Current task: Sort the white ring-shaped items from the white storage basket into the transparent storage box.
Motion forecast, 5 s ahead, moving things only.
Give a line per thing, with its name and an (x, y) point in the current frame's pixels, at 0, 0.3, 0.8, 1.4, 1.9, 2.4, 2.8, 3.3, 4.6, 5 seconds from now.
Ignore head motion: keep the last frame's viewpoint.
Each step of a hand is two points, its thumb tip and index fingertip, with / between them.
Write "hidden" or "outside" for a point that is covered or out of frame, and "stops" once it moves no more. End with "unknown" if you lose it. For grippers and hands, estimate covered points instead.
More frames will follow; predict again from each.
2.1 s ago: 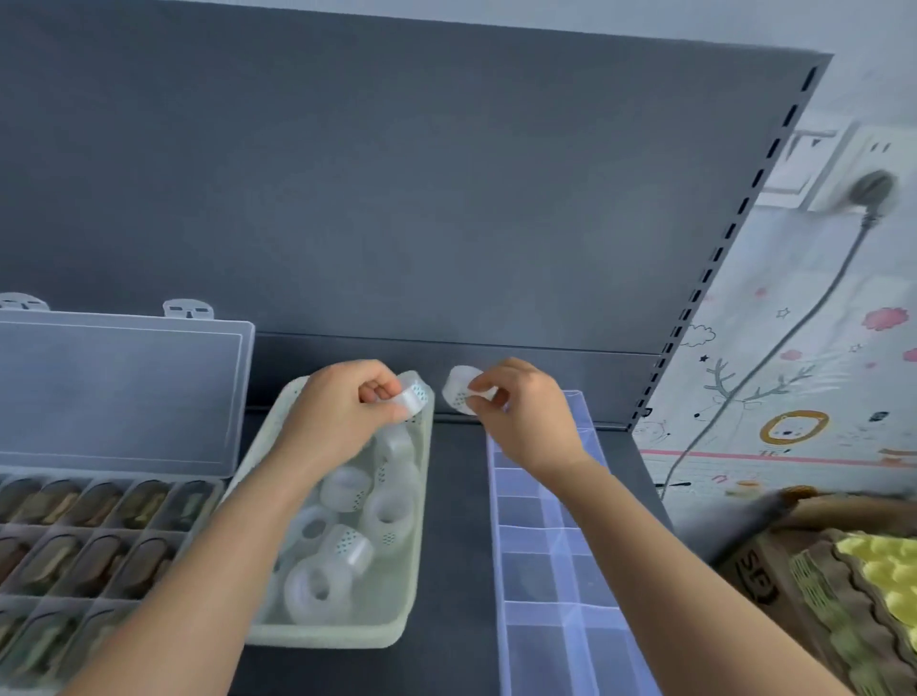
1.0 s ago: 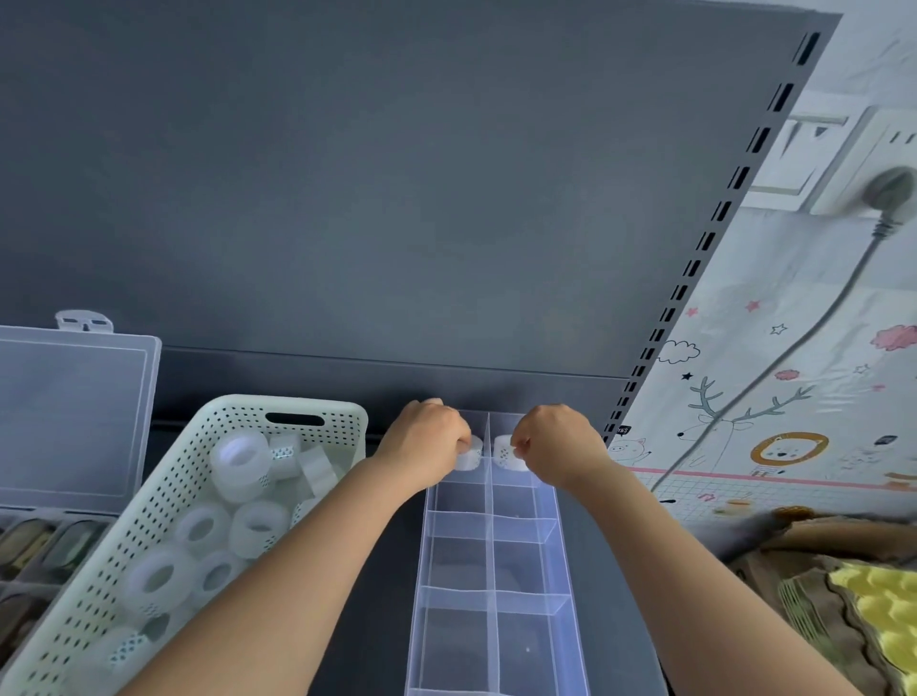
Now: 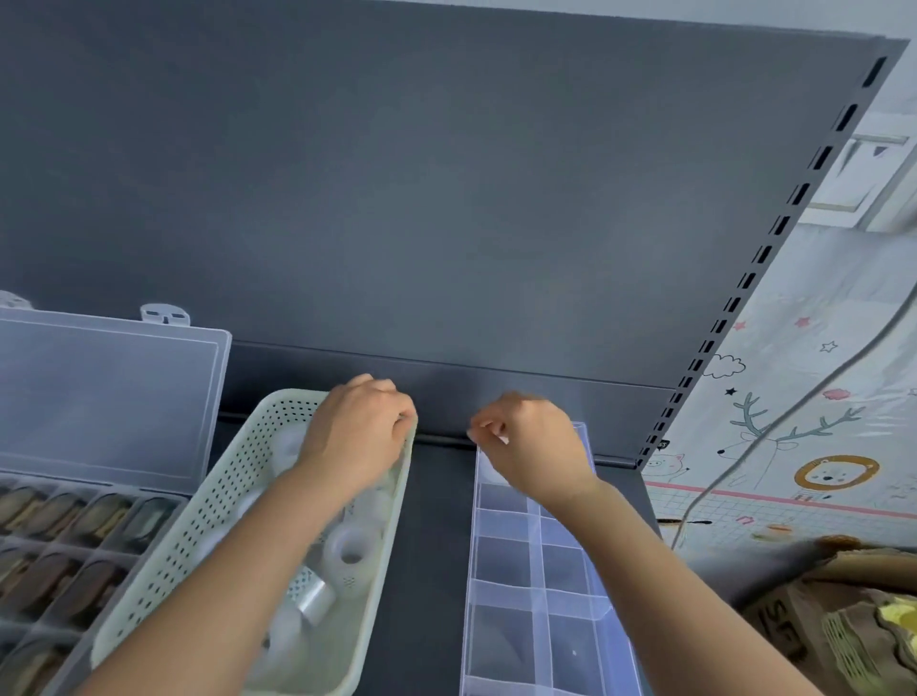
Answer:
white tape roll: (289, 445) (306, 446) (351, 403) (513, 426) (508, 440) stops
white tape roll: (367, 462) (368, 460) (388, 418) (558, 433) (556, 442) (551, 450) (560, 450) stops
white tape roll: hidden hidden hidden (297, 464) (297, 464) (297, 464) (299, 464) (302, 463) (517, 498) (510, 509)
white tape roll: hidden (367, 508) (367, 508) (367, 508) (367, 508) (367, 508) (367, 508) (357, 502) (560, 502) (557, 517)
left hand: (404, 412)/(408, 421) (296, 442)/(307, 448) (335, 417)/(334, 428) (499, 421)/(492, 434) (485, 432)/(480, 445) (484, 434)/(489, 457) (361, 427)/(364, 444) (299, 466)/(292, 484) (498, 482)/(486, 504) (498, 483)/(506, 497)
right hand: (479, 425)/(480, 439) (357, 454)/(386, 448) (398, 424)/(401, 419) (569, 462)/(566, 452) (564, 442)/(557, 440) (573, 450)/(560, 456) (433, 452)/(434, 462) (358, 497)/(357, 494) (559, 499)/(549, 490) (550, 512)/(549, 500)

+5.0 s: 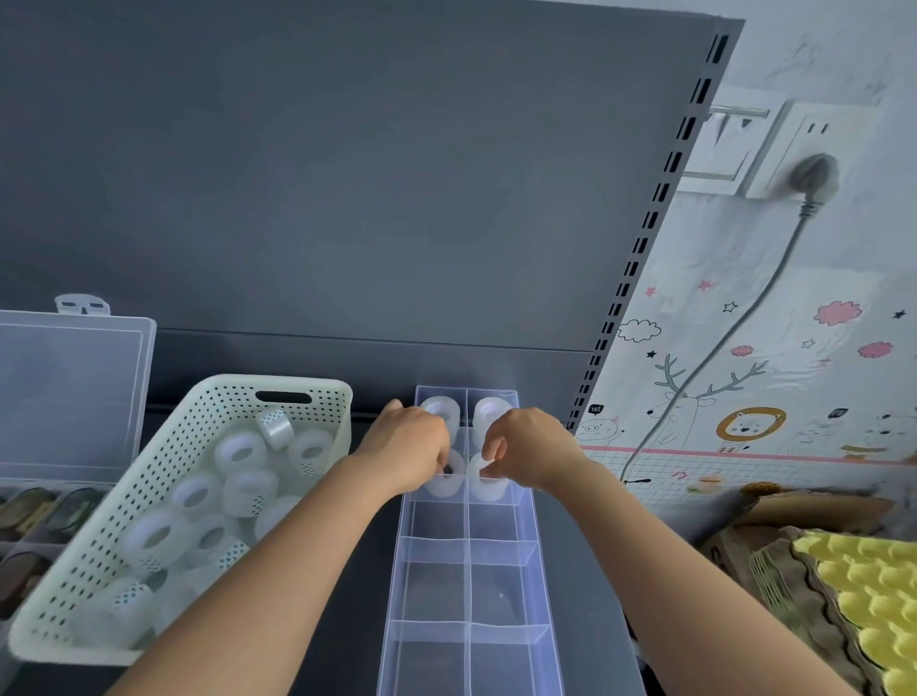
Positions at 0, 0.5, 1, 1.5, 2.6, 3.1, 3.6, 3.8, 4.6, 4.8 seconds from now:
white tape roll: (249, 491) (246, 491) (243, 490) (281, 411) (448, 451) stops
white tape roll: (278, 517) (278, 517) (273, 522) (294, 453) (489, 450) (497, 459) stops
white tape roll: (239, 452) (239, 452) (239, 452) (239, 452) (239, 452) (239, 453) (238, 454) (240, 454) (403, 488) (435, 506)
white tape roll: (309, 451) (309, 451) (309, 451) (309, 451) (309, 451) (309, 451) (296, 454) (295, 455) (451, 468) (486, 499)
left hand: (433, 450)/(443, 464) (312, 435)/(315, 448) (245, 490)/(257, 469) (280, 422)/(278, 421) (426, 459)/(423, 466) (292, 433)/(301, 445) (216, 467)/(234, 473) (221, 459)/(240, 458) (394, 473)/(401, 478) (416, 493)/(417, 512)
right hand: (482, 473)/(483, 463) (382, 435)/(383, 445) (258, 555)/(276, 494) (316, 446)/(319, 438) (505, 461)/(496, 468) (366, 444)/(367, 447) (306, 455)/(310, 439) (316, 445)/(309, 443) (463, 481)/(461, 466) (497, 504)/(495, 487)

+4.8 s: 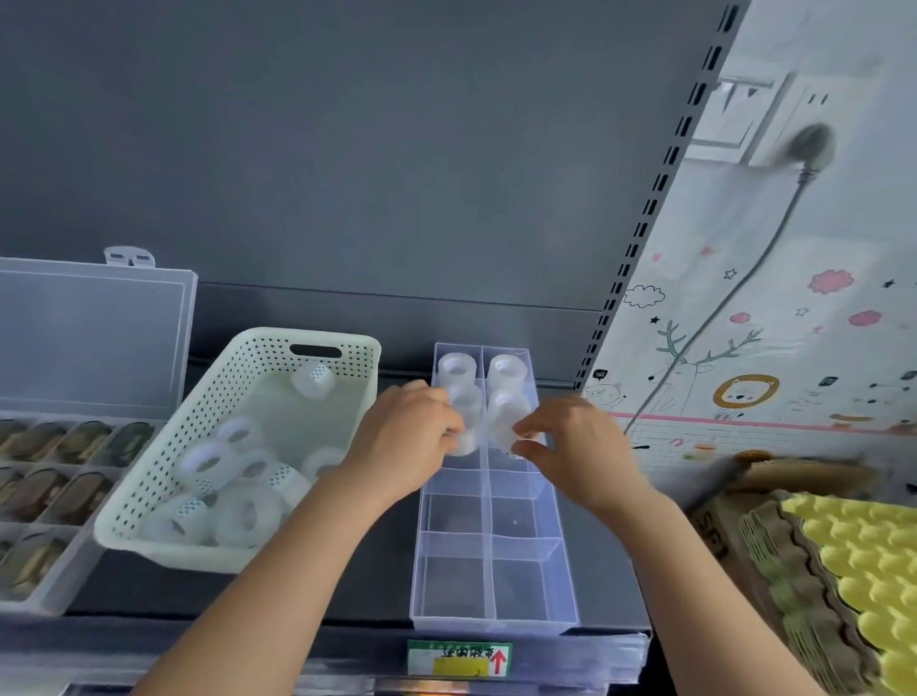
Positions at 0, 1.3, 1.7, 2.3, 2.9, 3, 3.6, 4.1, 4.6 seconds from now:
white tape roll: (461, 436) (458, 471) (458, 471) (458, 471) (458, 471) (458, 471) (458, 471) hidden hidden
white tape roll: (506, 433) hidden (508, 470) (508, 470) (508, 470) (508, 470) (508, 470) hidden hidden
white tape roll: (205, 465) hidden hidden (281, 435) (429, 418) (451, 431) (469, 447) stops
white tape roll: (325, 464) (325, 464) (317, 444) (305, 414) (453, 395) (470, 400) (511, 451) (512, 458) (512, 458)
left hand: (442, 428)/(443, 445) (333, 420)/(341, 419) (243, 464)/(267, 472) (284, 426)/(286, 428) (428, 409)/(433, 415) (446, 421)/(434, 432) (460, 450)/(446, 459) (441, 430)/(437, 438) (200, 459)/(243, 417)
right hand: (516, 438)/(513, 425) (387, 423)/(389, 422) (324, 457)/(329, 454) (305, 415)/(305, 409) (461, 395)/(456, 384) (483, 408)/(477, 396) (511, 450)/(506, 440) (476, 426)/(474, 432) (276, 459)/(285, 440)

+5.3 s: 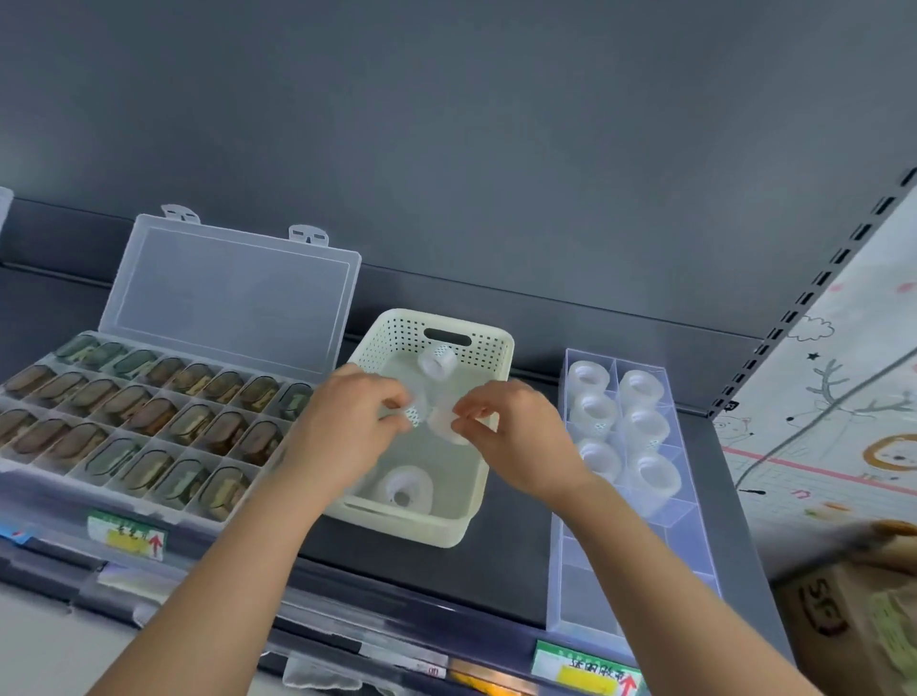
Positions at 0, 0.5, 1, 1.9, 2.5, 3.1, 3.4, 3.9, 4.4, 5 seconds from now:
white tape roll: (408, 412) (599, 495) (611, 532) (602, 550) (602, 550) (602, 550) (602, 550) (602, 550) (602, 550) hidden
white tape roll: (450, 420) (672, 501) (689, 551) (671, 561) (660, 567) (660, 567) (660, 567) (660, 567) (660, 567) hidden
white tape roll: (353, 471) (353, 471) (353, 471) (359, 470) (362, 470) (454, 445) (556, 476) (617, 525) (606, 524) (604, 521)
white tape roll: (404, 491) (404, 491) (404, 491) (416, 487) (424, 485) (489, 432) (602, 468) (665, 539) (657, 535) (655, 538)
left hand: (407, 408)/(412, 392) (591, 487)/(597, 470) (594, 518)/(596, 517) (475, 466)/(469, 481) (346, 471)/(371, 442) (483, 470)/(459, 437) (573, 503)/(578, 469) (620, 527)/(646, 505) (601, 517)/(628, 503) (601, 522)/(612, 522)
right hand: (456, 419)/(452, 412) (656, 499)/(652, 487) (666, 535)/(655, 526) (573, 480)/(564, 487) (416, 496)/(405, 481) (499, 450)/(498, 439) (612, 473)/(606, 457) (676, 532)/(663, 519) (657, 532)/(643, 528) (650, 541)/(642, 535)

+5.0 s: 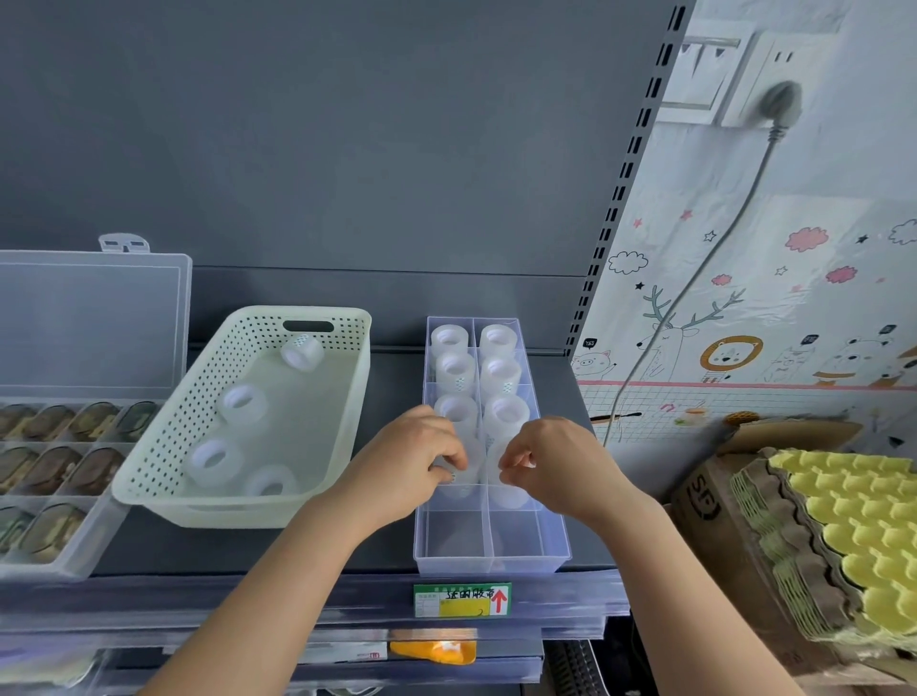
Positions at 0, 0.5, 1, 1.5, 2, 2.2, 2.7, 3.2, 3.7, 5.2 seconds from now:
white tape roll: (213, 461) (213, 461) (235, 443) (256, 424) (279, 405) (329, 408) (455, 507) (460, 517) (464, 533) hidden
white tape roll: (271, 482) (271, 482) (271, 482) (268, 490) (288, 446) (350, 459) (523, 516) (514, 530) (514, 535) (451, 535)
white tape roll: (302, 352) (302, 352) (302, 352) (302, 352) (302, 352) (302, 352) (302, 352) (302, 352) (302, 352) (282, 364)
left hand: (455, 464)/(466, 461) (440, 465)/(444, 473) (296, 413)/(307, 402) (198, 462)/(209, 463) (271, 408)/(274, 406) (319, 418)/(328, 403) (456, 500)/(459, 505) (464, 519)/(468, 525) (454, 526)/(459, 536) (218, 413)/(227, 413)
right hand: (502, 469)/(496, 467) (509, 467)/(501, 474) (369, 440)/(362, 434) (268, 487)/(255, 484) (290, 431)/(291, 438) (353, 447)/(355, 458) (520, 515)/(529, 516) (504, 529)/(507, 528) (505, 530)/(502, 532) (285, 378)/(299, 356)

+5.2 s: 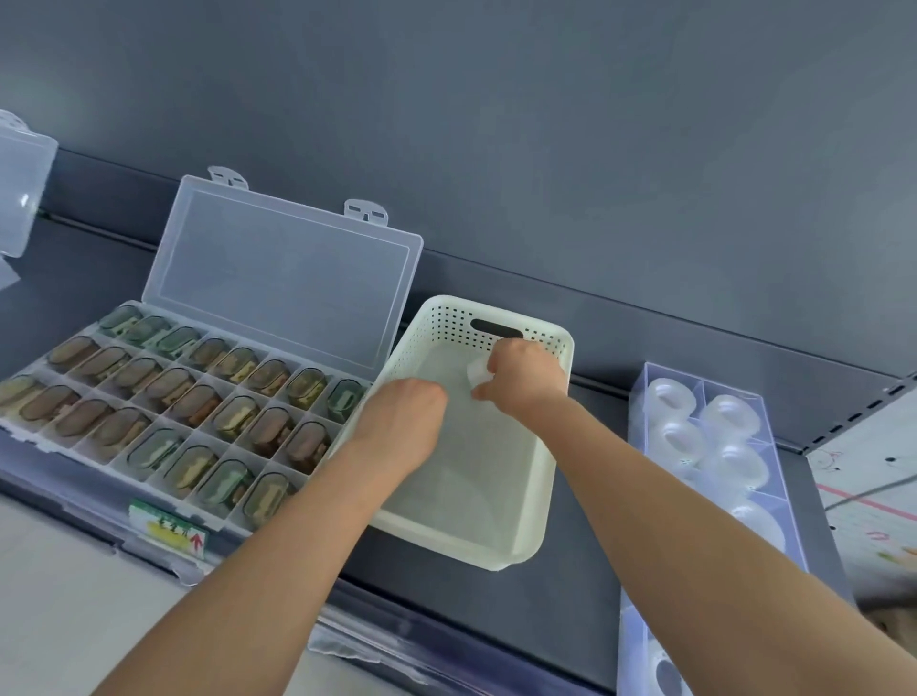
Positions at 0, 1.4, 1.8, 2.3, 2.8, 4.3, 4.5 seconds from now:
white perforated basket: (461, 428) (461, 428) (461, 428) (461, 428) (461, 428) (122, 408) outside
white tape roll: hidden (709, 682) (690, 668) (693, 680) (693, 680) (693, 680) hidden
white tape roll: (481, 375) outside outside outside outside hidden hidden
left hand: (414, 413)/(426, 417) outside outside (678, 675)/(681, 680) (445, 471)/(413, 405) outside outside
right hand: (478, 389)/(494, 367) outside outside (778, 685)/(766, 677) (562, 547)/(583, 527) (292, 425)/(273, 417) (81, 402)/(79, 395)

